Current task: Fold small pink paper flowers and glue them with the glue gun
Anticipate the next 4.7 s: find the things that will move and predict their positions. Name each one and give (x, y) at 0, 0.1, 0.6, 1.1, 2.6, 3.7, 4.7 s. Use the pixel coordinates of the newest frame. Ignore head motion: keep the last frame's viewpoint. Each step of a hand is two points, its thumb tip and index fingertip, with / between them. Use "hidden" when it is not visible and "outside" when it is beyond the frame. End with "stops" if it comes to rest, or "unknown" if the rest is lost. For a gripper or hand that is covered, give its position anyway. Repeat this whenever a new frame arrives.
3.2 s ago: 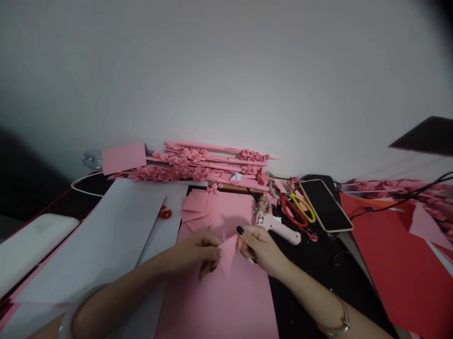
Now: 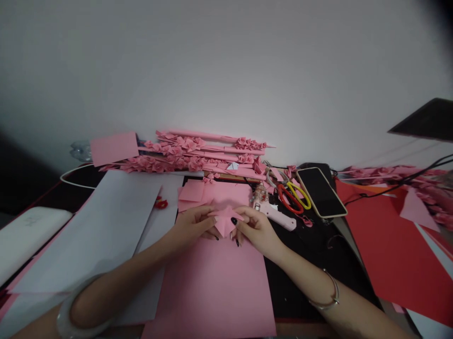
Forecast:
small pink paper square: (224, 223) (226, 224) (227, 230) (226, 235) (226, 221) stops
left hand: (222, 220)/(224, 216) (222, 220)/(223, 214) (225, 222)/(221, 223) (226, 226)/(222, 232) (221, 220)/(219, 231) (225, 222)/(221, 218) (222, 221)/(223, 220)
right hand: (232, 220)/(230, 217) (234, 220)/(229, 216) (232, 221)/(230, 224) (228, 225)/(237, 236) (231, 220)/(228, 216) (232, 221)/(227, 215) (229, 222)/(227, 219)

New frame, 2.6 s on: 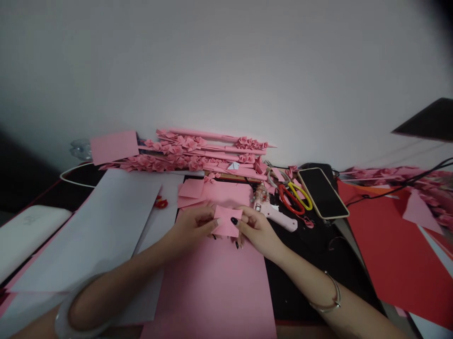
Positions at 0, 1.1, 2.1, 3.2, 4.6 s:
small pink paper square: (226, 221) (226, 224) (225, 224) (226, 224) (228, 232)
left hand: (222, 220)/(219, 231) (225, 223)/(222, 218) (222, 221)/(224, 220) (221, 222)/(224, 218) (225, 233)/(218, 237)
right hand: (231, 220)/(228, 216) (232, 221)/(227, 215) (230, 222)/(227, 219) (230, 222)/(226, 221) (230, 220)/(245, 232)

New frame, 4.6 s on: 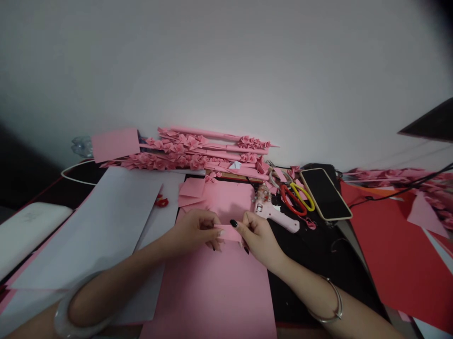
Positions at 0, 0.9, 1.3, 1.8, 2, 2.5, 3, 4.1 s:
small pink paper square: (229, 233) (225, 229) (226, 227) (226, 222) stops
left hand: (226, 233)/(219, 237) (220, 222)/(220, 232) (221, 217)/(205, 228) (225, 228)/(228, 215) (224, 228)/(228, 215) (222, 224)/(225, 217) (218, 213)/(214, 229) (223, 218)/(224, 214)
right hand: (232, 220)/(246, 233) (231, 224)/(236, 235) (233, 220)/(238, 231) (234, 218)/(233, 216) (231, 223)/(232, 214) (227, 229)/(230, 209) (232, 219)/(236, 223) (235, 220)/(228, 221)

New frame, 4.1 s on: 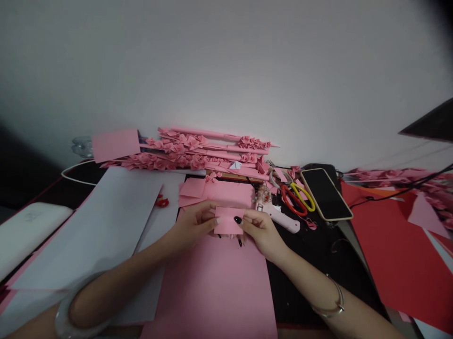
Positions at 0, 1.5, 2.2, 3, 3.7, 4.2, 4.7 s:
small pink paper square: (229, 221) (226, 223) (225, 223) (227, 234) (229, 235) (228, 230) (231, 233)
left hand: (223, 219)/(225, 215) (223, 221)/(227, 214) (222, 222)/(230, 215) (225, 233)/(225, 237) (230, 234)/(224, 236) (227, 227)/(223, 230) (225, 223)/(205, 230)
right hand: (235, 220)/(228, 222) (230, 224)/(227, 218) (230, 223)/(223, 217) (228, 230)/(231, 238) (232, 224)/(248, 240) (233, 223)/(243, 240) (234, 225)/(246, 243)

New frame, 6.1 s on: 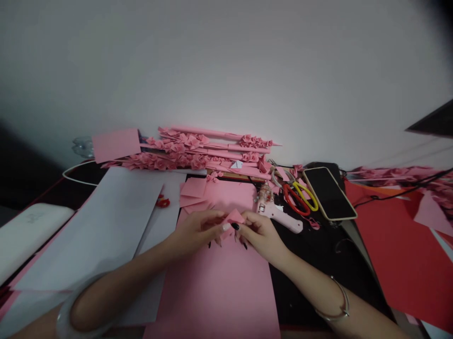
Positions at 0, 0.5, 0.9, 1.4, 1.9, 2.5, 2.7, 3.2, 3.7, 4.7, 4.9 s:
small pink paper square: (231, 224) (230, 222) (232, 221) (233, 220) (233, 214) (233, 220) (229, 218) (225, 212) (230, 219) (231, 210) (231, 210)
left hand: (229, 226)/(234, 226) (227, 219)/(224, 229) (226, 222)/(228, 231) (223, 213)/(228, 210) (222, 212)/(225, 210) (225, 223)/(228, 222) (224, 224)/(222, 230) (221, 214)/(223, 213) (220, 213)/(224, 211) (220, 206)/(219, 221) (221, 208)/(218, 227)
right hand: (234, 224)/(239, 234) (239, 217)/(243, 221) (239, 215)/(242, 216) (247, 217)/(241, 212) (246, 219)/(240, 211) (239, 219)/(236, 212) (241, 216)/(234, 210) (235, 220)/(234, 228) (244, 217)/(238, 212) (241, 218)/(242, 232) (242, 219)/(240, 234)

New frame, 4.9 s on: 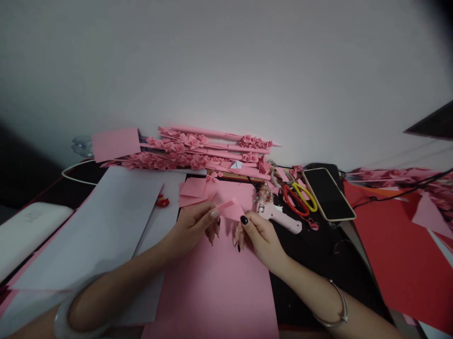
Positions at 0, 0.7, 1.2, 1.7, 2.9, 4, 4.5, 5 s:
small pink paper square: (230, 210) (226, 221) (234, 231) (236, 226) (235, 223) (231, 215) (231, 214) (237, 236)
left hand: (221, 208)/(217, 226) (217, 213)/(207, 235) (230, 223)/(219, 243) (236, 221)/(232, 238) (232, 221)/(237, 230) (233, 217)/(228, 214) (232, 216)/(227, 213) (236, 232)/(231, 224)
right hand: (241, 219)/(239, 234) (236, 228)/(237, 247) (236, 227)/(239, 239) (241, 220)/(240, 241) (241, 228)/(237, 242) (239, 217)/(244, 228) (238, 221)/(243, 235) (237, 220)/(245, 230)

